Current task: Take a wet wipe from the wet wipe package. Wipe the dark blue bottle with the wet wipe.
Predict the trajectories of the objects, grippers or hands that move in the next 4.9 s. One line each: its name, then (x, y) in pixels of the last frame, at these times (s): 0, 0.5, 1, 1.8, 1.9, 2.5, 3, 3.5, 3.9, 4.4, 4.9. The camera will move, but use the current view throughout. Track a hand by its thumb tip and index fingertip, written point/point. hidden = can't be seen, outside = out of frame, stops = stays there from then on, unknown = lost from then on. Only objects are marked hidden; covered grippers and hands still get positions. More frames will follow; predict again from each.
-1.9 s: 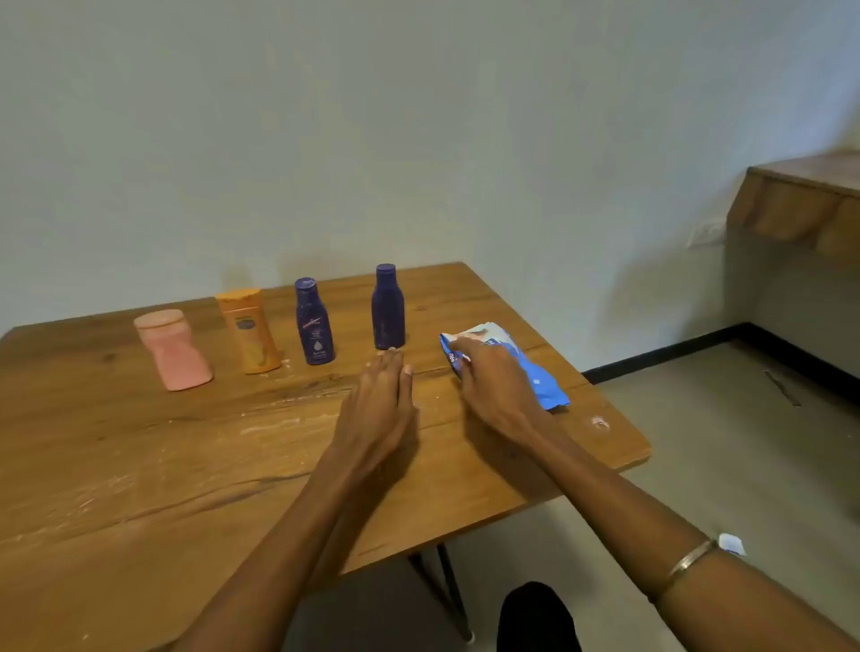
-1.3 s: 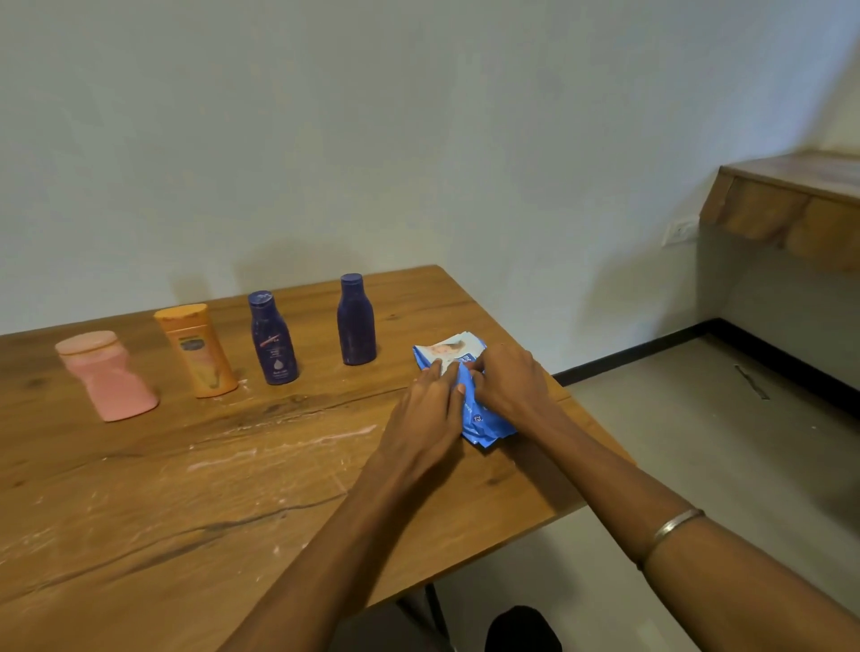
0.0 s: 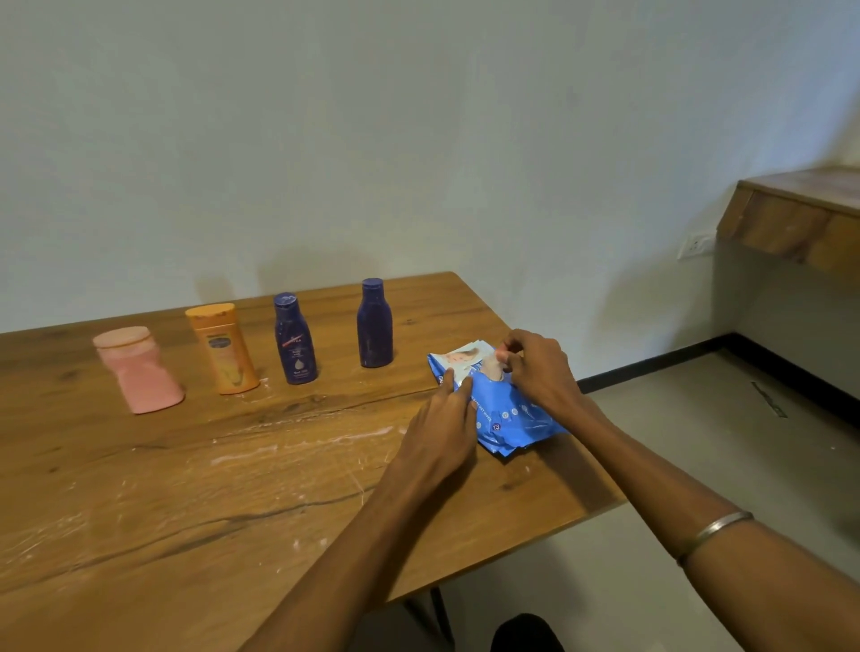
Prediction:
white wet wipe: (494, 364) (494, 361) (507, 346) (444, 323) (425, 314) (320, 306) (308, 373) (284, 360) (277, 337) (283, 369) (296, 428)
plain dark blue bottle: (375, 325) (375, 325) (375, 325) (382, 332) (374, 338) (319, 378) (298, 398) (287, 414) (288, 410) (290, 418) (273, 413)
left hand: (475, 402)/(467, 370) (471, 403)/(465, 370) (393, 329)/(399, 318) (388, 276)/(373, 277) (376, 268)/(374, 277) (294, 288)/(326, 307) (268, 310)/(306, 327) (259, 325)/(298, 340) (259, 320)/(296, 334) (259, 328)/(297, 343) (242, 323)/(277, 341)
right hand: (499, 350)/(502, 356) (488, 358)/(497, 354) (505, 346)/(510, 340) (459, 302)/(445, 317) (436, 302)/(425, 305) (315, 307)/(319, 287) (314, 374)/(308, 353) (294, 377)/(285, 345) (285, 342)/(279, 315) (287, 371)/(284, 349) (306, 437)/(294, 411)

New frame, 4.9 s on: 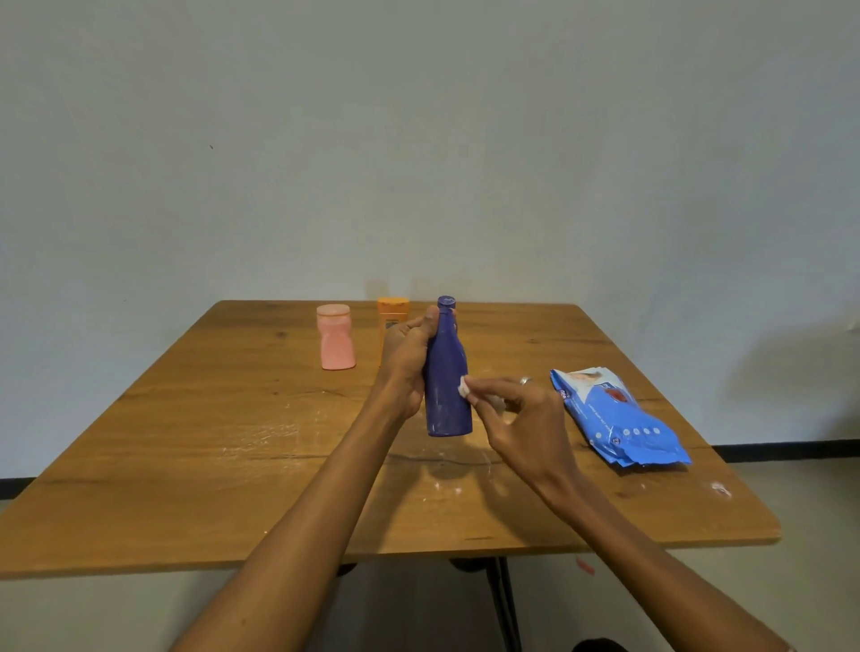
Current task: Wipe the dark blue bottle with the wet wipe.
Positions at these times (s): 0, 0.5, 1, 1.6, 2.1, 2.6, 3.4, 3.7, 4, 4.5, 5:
white wet wipe: (465, 389) (472, 361) (471, 382) (459, 441) (463, 449) (483, 417) (485, 352) (468, 384) (481, 341) (483, 326) (468, 328)
plain dark blue bottle: (446, 376) (456, 380) (457, 385) (461, 381) (459, 378) (463, 385) (466, 402) (457, 399) (466, 402) (461, 397) (455, 393)
left hand: (437, 307)/(456, 325) (448, 309)/(462, 331) (449, 317)/(466, 332) (450, 314)/(466, 329) (449, 311)/(461, 334) (454, 318)/(463, 337) (467, 328)/(479, 346) (456, 326)/(469, 348) (458, 336)/(476, 348) (461, 334)/(475, 343) (463, 335)/(475, 339)
right hand: (471, 397)/(466, 376) (476, 370)/(475, 350) (472, 391)/(474, 369) (462, 455)/(460, 427) (458, 454)/(453, 424) (476, 422)/(479, 401) (482, 350)/(486, 335) (471, 389)/(473, 371) (481, 339)/(483, 329) (485, 323)/(484, 312) (476, 323)/(463, 320)

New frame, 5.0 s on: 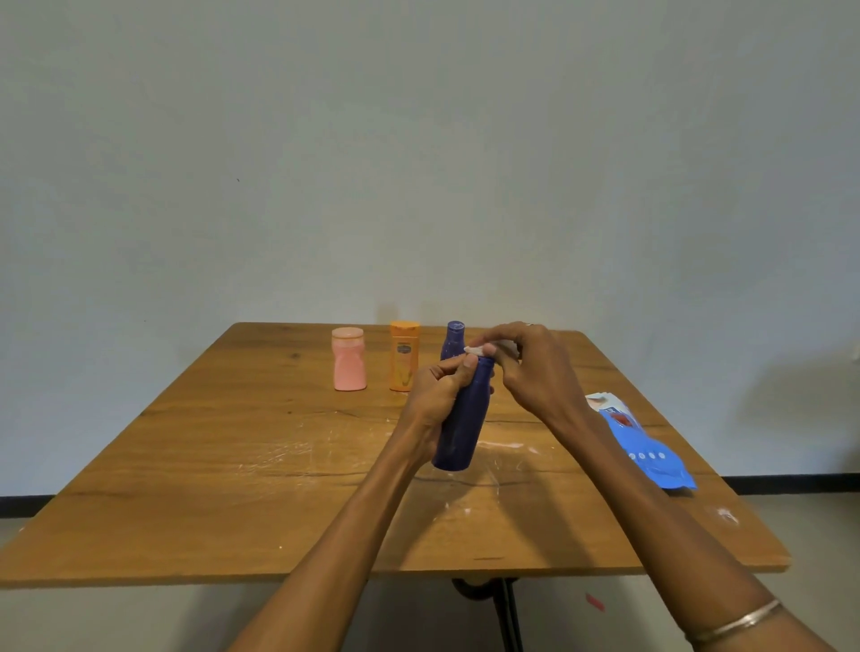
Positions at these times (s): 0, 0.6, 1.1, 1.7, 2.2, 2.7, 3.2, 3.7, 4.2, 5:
white wet wipe: (478, 351) (478, 362) (460, 409) (456, 429) (457, 402) (467, 426) (483, 426) (475, 397) (473, 480) (476, 450)
plain dark blue bottle: (465, 413) (467, 409) (463, 405) (462, 415) (464, 414) (463, 414) (468, 422) (466, 424) (464, 418) (455, 433)
left hand: (473, 357)/(485, 361) (458, 347)/(477, 357) (449, 348)/(470, 357) (457, 362)/(468, 373) (466, 355)/(474, 369) (458, 356)/(475, 365) (458, 361)/(481, 370) (452, 365)/(474, 371) (449, 364)/(462, 375) (473, 377)/(462, 384)
right hand: (486, 346)/(474, 343) (474, 376)/(473, 347) (465, 434)/(459, 403) (464, 454)/(453, 424) (465, 419)/(456, 393) (473, 441)/(467, 413) (489, 437)/(484, 413) (480, 406)/(476, 385) (476, 501)/(466, 471) (483, 466)/(475, 438)

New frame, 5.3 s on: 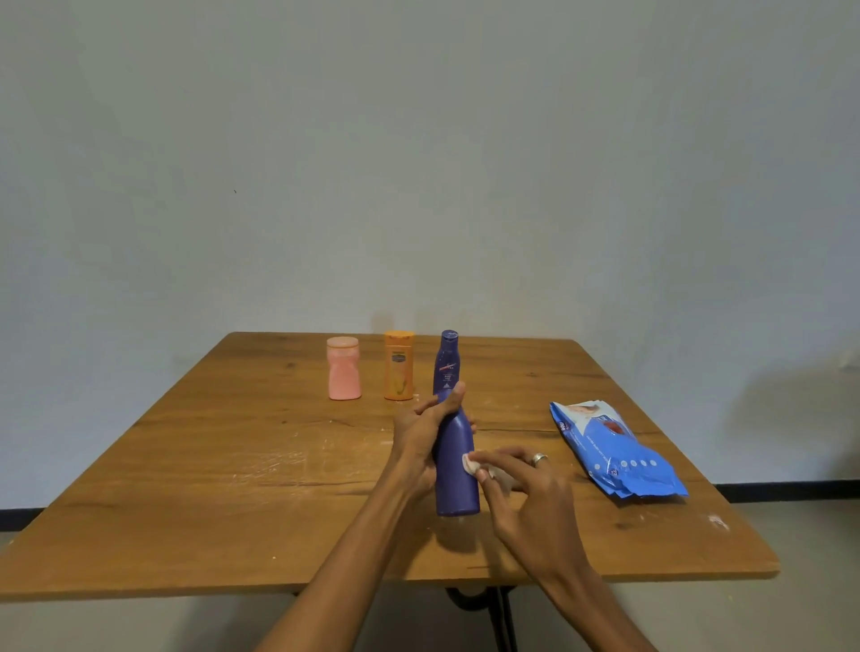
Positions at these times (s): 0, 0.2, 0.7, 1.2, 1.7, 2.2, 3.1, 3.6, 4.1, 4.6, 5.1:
white wet wipe: (472, 464) (475, 419) (475, 404) (472, 402) (463, 418) (468, 408) (454, 436) (464, 479) (456, 422) (449, 468) (449, 478)
plain dark blue bottle: (456, 454) (465, 460) (472, 463) (464, 460) (463, 459) (465, 462) (445, 460) (444, 457) stops
left hand: (469, 390)/(465, 403) (461, 392)/(476, 409) (470, 405)/(478, 393) (467, 407)/(482, 393) (466, 404)/(479, 397) (460, 399)/(475, 408) (444, 402)/(456, 417) (441, 409)/(455, 418) (447, 416)/(457, 416) (443, 412)/(457, 419) (438, 413)/(451, 416)
right hand: (479, 475)/(472, 453) (477, 425)/(474, 409) (480, 413)/(477, 391) (477, 417)/(474, 393) (467, 443)/(458, 411) (471, 419)/(468, 399) (454, 450)/(453, 426) (476, 486)/(460, 470) (465, 430)/(462, 415) (459, 482)/(452, 460) (453, 482)/(450, 469)

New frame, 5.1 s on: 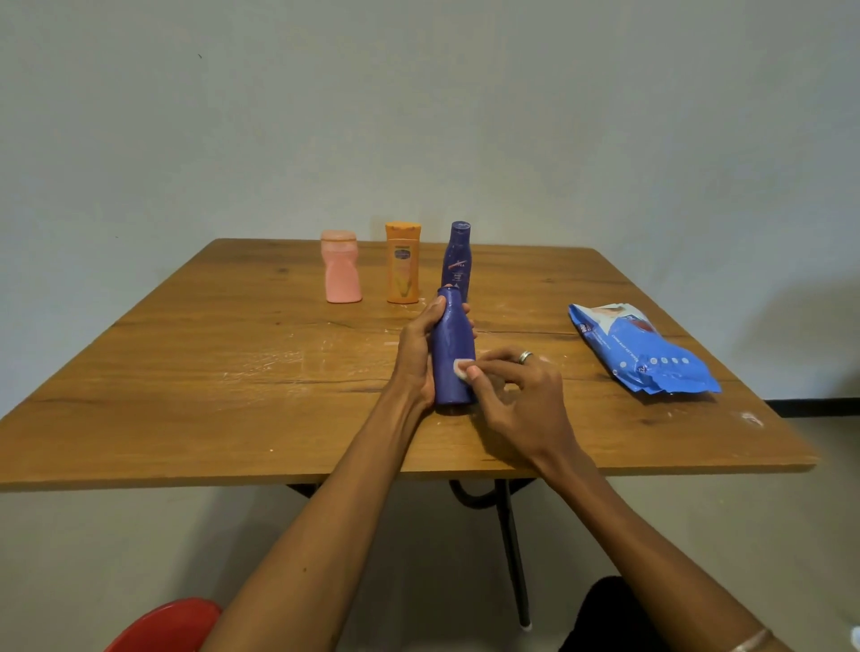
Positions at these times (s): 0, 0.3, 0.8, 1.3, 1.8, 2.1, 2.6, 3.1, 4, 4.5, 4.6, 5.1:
white wet wipe: (464, 368) (452, 397) (456, 397) (446, 312) (444, 386) (440, 309) (434, 357) (452, 303) (461, 273) (447, 347) (457, 371) (462, 341)
left hand: (450, 303)/(463, 311) (450, 301)/(462, 310) (449, 303)/(465, 314) (450, 306)/(466, 312) (443, 301)/(469, 311) (443, 305)/(457, 303) (440, 305)/(460, 310) (448, 309)/(458, 300) (466, 300)/(479, 296) (449, 302)/(452, 296) (453, 302)/(455, 297) (459, 301)/(461, 302)
right hand: (468, 372)/(465, 359) (458, 414)/(447, 392) (461, 411)/(451, 392) (451, 320)/(451, 303) (450, 408)/(438, 386) (448, 327)/(445, 305) (441, 372)/(429, 354) (445, 312)/(448, 287) (464, 269)/(459, 260) (453, 379)/(441, 352) (461, 408)/(450, 377) (467, 357)/(464, 334)

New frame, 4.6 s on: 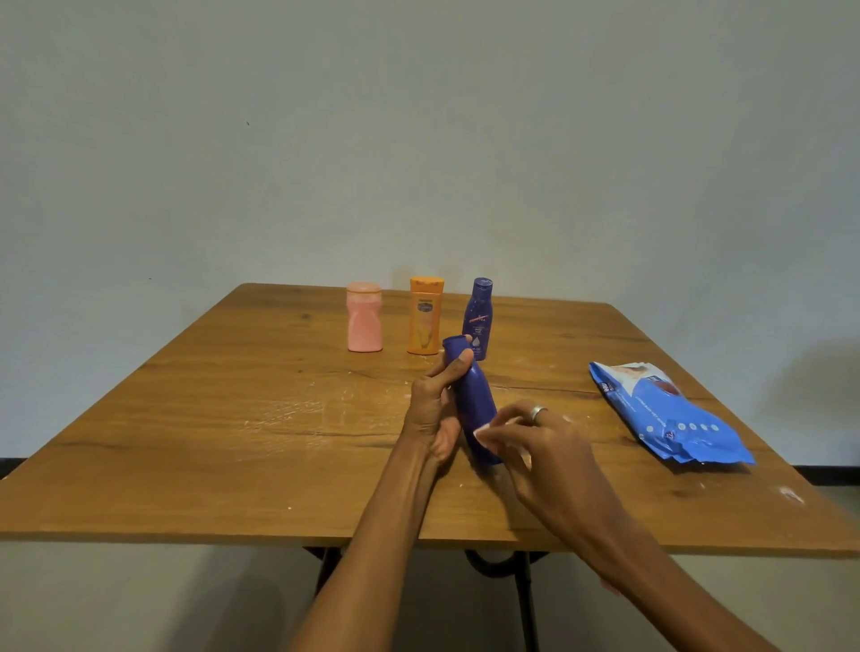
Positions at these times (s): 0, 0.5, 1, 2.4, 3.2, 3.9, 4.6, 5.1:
white wet wipe: (482, 433) (487, 400) (516, 446) (491, 340) (508, 347) (516, 423) (496, 402) (505, 392)
plain dark blue bottle: (474, 401) (479, 407) (471, 401) (492, 413) (497, 412) (493, 404) stops
left hand: (478, 360)/(480, 355) (484, 360)/(484, 359) (467, 360)/(473, 368) (491, 368)/(507, 351) (495, 364)/(510, 358) (483, 365)/(496, 351) stops
right hand: (486, 472)/(475, 439) (492, 418)/(489, 393) (506, 457)/(505, 430) (492, 352)/(494, 329) (513, 364)/(509, 341) (512, 430)/(506, 416) (492, 434)/(490, 401) (508, 412)/(503, 387)

